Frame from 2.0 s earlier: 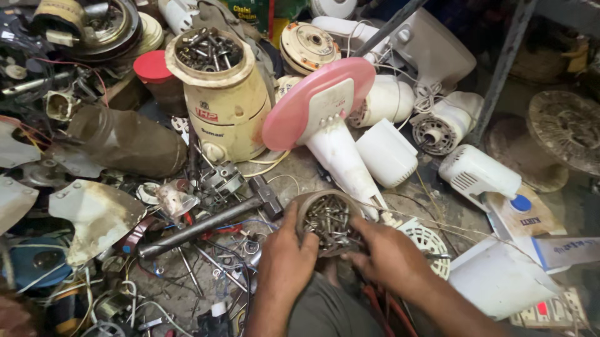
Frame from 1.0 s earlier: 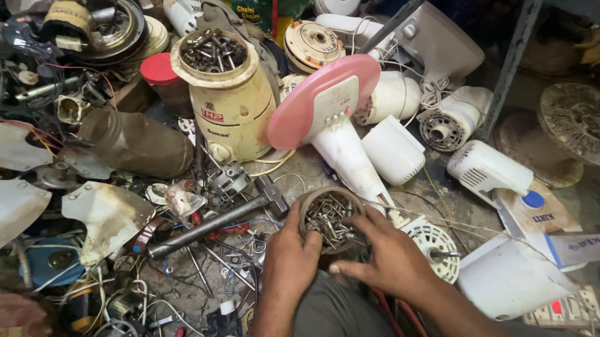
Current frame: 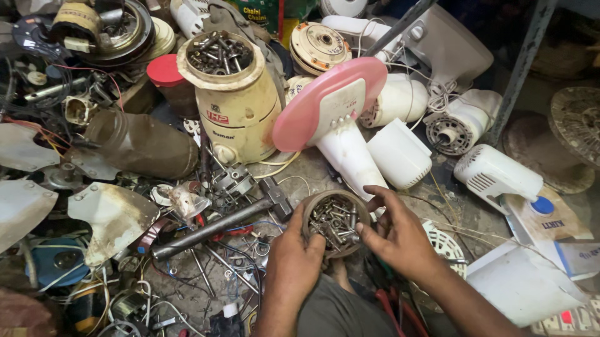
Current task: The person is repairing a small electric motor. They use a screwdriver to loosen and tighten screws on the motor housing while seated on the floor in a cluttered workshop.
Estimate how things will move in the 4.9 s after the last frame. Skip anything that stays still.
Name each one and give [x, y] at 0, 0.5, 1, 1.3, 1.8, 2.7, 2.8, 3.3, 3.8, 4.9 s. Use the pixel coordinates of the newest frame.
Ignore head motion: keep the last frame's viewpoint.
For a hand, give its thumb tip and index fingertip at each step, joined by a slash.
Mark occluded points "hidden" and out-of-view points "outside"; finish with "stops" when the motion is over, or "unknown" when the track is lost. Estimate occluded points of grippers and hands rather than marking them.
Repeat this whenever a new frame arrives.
left hand: [317, 238]/[302, 202] [309, 233]/[287, 208] [334, 216]/[333, 209] [332, 234]/[332, 232] [336, 235]/[332, 229] [329, 256]/[331, 249] [330, 256]/[331, 249] [321, 242]/[314, 215] [317, 251]/[323, 242] [331, 243]/[330, 231]
right hand: [360, 230]/[367, 190] [354, 232]/[354, 197] [356, 228]/[355, 193] [355, 239]/[354, 203] [357, 249]/[352, 210] [356, 251]/[356, 213] stops

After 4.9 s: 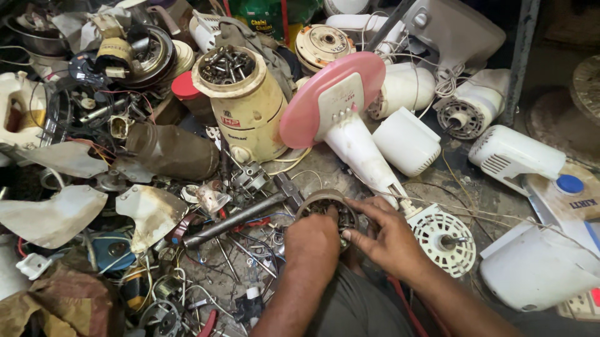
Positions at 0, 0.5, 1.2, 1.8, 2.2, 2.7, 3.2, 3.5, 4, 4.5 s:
small round container of screws: [327, 218] [331, 216] [346, 210] [341, 207] [336, 209] [328, 207] [327, 206] [321, 206] stops
left hand: [328, 230]/[328, 220] [332, 219]/[330, 213] [337, 204]/[335, 206] [336, 197]/[337, 202] [326, 197]/[322, 194] [329, 208]/[327, 203] [300, 208]/[297, 198] [271, 213]/[267, 197] [277, 203]/[276, 194] [283, 202]/[276, 187]
right hand: [346, 236]/[346, 201] [351, 233]/[347, 200] [359, 221]/[356, 188] [358, 219]/[357, 186] [353, 213]/[351, 183] [348, 215]/[340, 198] [348, 217]/[349, 208] [342, 218]/[344, 208] stops

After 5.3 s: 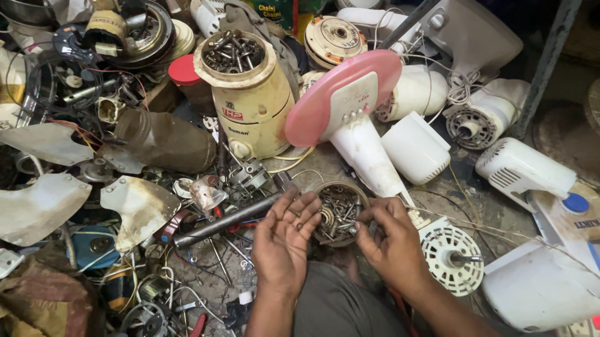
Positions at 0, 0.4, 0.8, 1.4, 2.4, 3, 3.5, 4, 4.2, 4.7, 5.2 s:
small round container of screws: [338, 213] [339, 214] [339, 213] [345, 218] [346, 220] [346, 218] [344, 218] [353, 227] [354, 228] [355, 232] [350, 232]
yellow-handled screwdriver: hidden hidden hidden hidden hidden hidden [359, 206] [390, 228] [392, 228] [390, 250] [373, 232]
small metal screw: [298, 226] [297, 212] hidden hidden hidden hidden hidden hidden hidden hidden hidden
left hand: [272, 214]/[296, 191] [299, 214]/[299, 190] [342, 216]/[331, 196] [325, 206]/[321, 190] [322, 216]/[317, 194] [325, 216]/[318, 192] [322, 215]/[318, 191] [333, 220]/[331, 197] [334, 220]/[333, 197] [335, 220]/[331, 202] [335, 220]/[333, 202]
right hand: [360, 227]/[363, 218] [360, 228]/[363, 218] [359, 234]/[362, 224] [377, 233]/[378, 212] [378, 219]/[359, 201] [366, 216]/[354, 197] [370, 223]/[360, 198] [392, 244]/[388, 223] [392, 243]/[391, 219] [383, 262]/[384, 236] [368, 243]/[370, 219]

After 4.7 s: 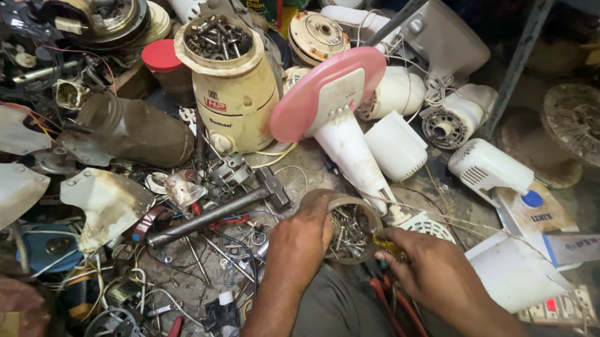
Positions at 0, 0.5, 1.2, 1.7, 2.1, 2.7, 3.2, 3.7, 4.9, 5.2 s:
small round container of screws: [348, 228] [343, 229] [346, 226] [345, 231] [345, 226] [344, 222] [344, 219] [342, 216] [340, 214] [337, 213]
yellow-handled screwdriver: [382, 245] [366, 228] [383, 249] [350, 220] [381, 232] [398, 240] [404, 249] hidden [434, 212] [379, 250]
left hand: [328, 217]/[322, 199] [329, 217]/[325, 199] [328, 214]/[324, 197] [329, 217]/[324, 201] [324, 214]/[321, 195] [323, 211]/[318, 194] [322, 210]/[316, 194] [324, 207]/[318, 193] [314, 203]/[313, 192] [310, 203]/[310, 193]
right hand: [376, 257]/[376, 232] [361, 239]/[363, 215] [378, 259]/[380, 236] [362, 234]/[353, 210] [379, 244]/[377, 223] [389, 245]/[391, 229] [391, 250]/[383, 231] [345, 238]/[345, 216] [406, 202]/[397, 189] [357, 245]/[347, 220]

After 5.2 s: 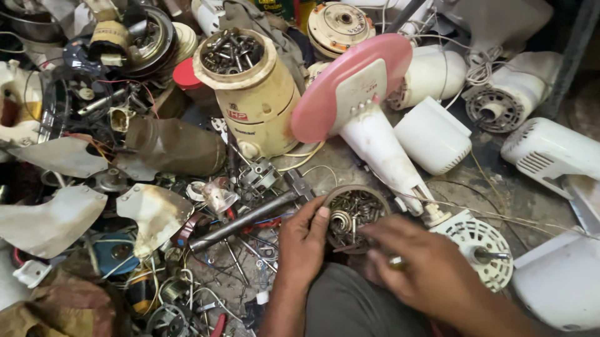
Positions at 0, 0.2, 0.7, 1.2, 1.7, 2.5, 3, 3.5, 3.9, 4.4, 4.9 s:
small round container of screws: [355, 218] [358, 218] [354, 220] [354, 219] [353, 220] [359, 218] [369, 228] [360, 221] stops
yellow-handled screwdriver: [395, 261] [390, 247] [381, 218] [369, 235] [378, 208] [353, 204] [367, 209] [373, 207] [428, 244] [424, 227] [407, 226]
left hand: [326, 210]/[328, 198] [327, 210]/[330, 199] [327, 211]/[329, 197] [326, 212]/[329, 200] [327, 213]/[329, 200] [339, 210]/[343, 196] [355, 222]/[353, 209] [339, 214]/[337, 203] [319, 214]/[319, 200] [324, 212]/[327, 198] [328, 211]/[331, 195]
right hand: [370, 256]/[360, 229] [343, 262]/[334, 222] [370, 226]/[386, 209] [357, 234]/[355, 213] [366, 213]/[389, 206] [345, 210]/[350, 202] [359, 215]/[359, 206] [356, 207]/[358, 197] [405, 214]/[405, 211] [388, 220]/[396, 214] [378, 222]/[382, 210]

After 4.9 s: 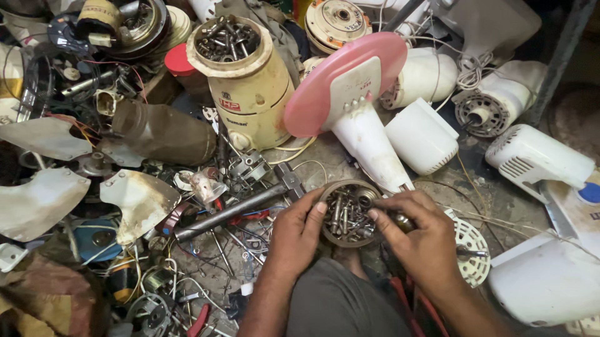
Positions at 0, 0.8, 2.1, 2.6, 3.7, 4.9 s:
small round container of screws: [351, 213] [343, 218] [344, 215] [347, 224] [376, 231] [372, 255]
yellow-handled screwdriver: [401, 221] hidden [392, 206] [386, 217] [412, 256] [440, 251]
left hand: [324, 204]/[327, 188] [322, 206]/[323, 190] [316, 206]/[318, 189] [318, 207]/[319, 192] [383, 253]/[390, 231] [351, 238]/[351, 215]
right hand: [374, 216]/[377, 205] [366, 216]/[357, 196] [370, 208]/[373, 200] [370, 213]/[364, 183] [401, 249]/[412, 216] [416, 247]/[407, 230]

